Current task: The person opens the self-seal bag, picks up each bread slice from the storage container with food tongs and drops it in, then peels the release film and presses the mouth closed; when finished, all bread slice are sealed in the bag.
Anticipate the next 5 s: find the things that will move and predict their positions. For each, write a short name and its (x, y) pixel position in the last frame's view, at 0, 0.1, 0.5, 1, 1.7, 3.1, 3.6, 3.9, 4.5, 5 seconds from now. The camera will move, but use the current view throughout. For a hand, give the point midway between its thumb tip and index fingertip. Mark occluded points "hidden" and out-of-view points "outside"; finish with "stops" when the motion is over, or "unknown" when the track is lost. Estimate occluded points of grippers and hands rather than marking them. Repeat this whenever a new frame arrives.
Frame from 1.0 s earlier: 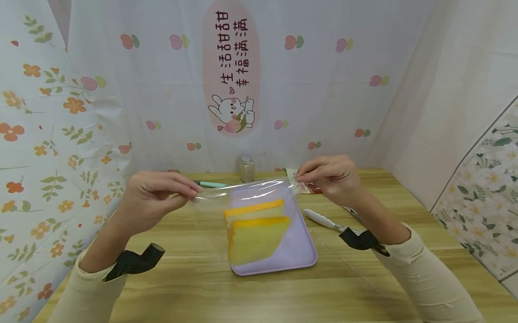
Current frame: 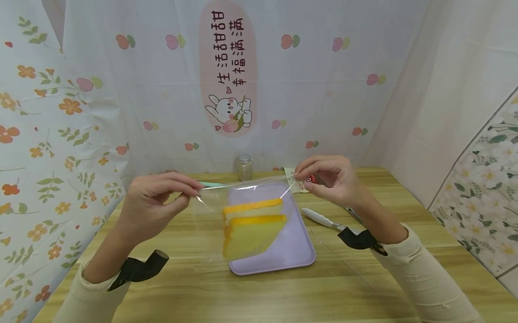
clear self-seal bag with bread slices: (249, 223) (248, 223) (249, 224) (257, 220) (257, 221) (235, 231) (232, 229) (233, 227) (234, 227) (240, 221)
left hand: (195, 196) (194, 196) (194, 193) (203, 196) (212, 198) (228, 193) (225, 180) (222, 179) (212, 178) (202, 185)
right hand: (305, 182) (304, 183) (301, 184) (307, 183) (307, 186) (242, 203) (233, 205) (237, 202) (260, 202) (283, 193)

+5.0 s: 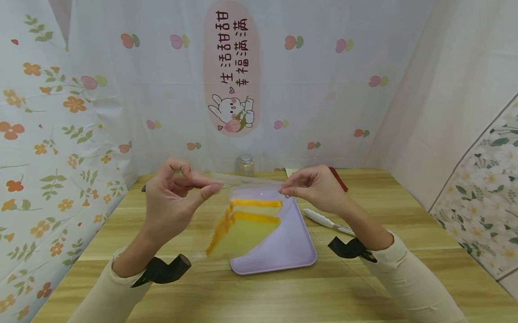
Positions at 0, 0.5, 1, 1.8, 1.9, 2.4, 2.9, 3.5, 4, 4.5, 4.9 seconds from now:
clear self-seal bag with bread slices: (243, 221) (242, 218) (246, 213) (249, 204) (248, 204) (237, 210) (231, 210) (211, 222) (197, 232) (193, 239) (194, 240)
left hand: (207, 184) (207, 188) (213, 185) (210, 185) (208, 185) (193, 189) (187, 186) (165, 194) (158, 202) (159, 204) (165, 207)
right hand: (285, 193) (297, 184) (293, 177) (287, 173) (286, 174) (278, 177) (272, 176) (252, 191) (236, 203) (230, 206) (227, 205)

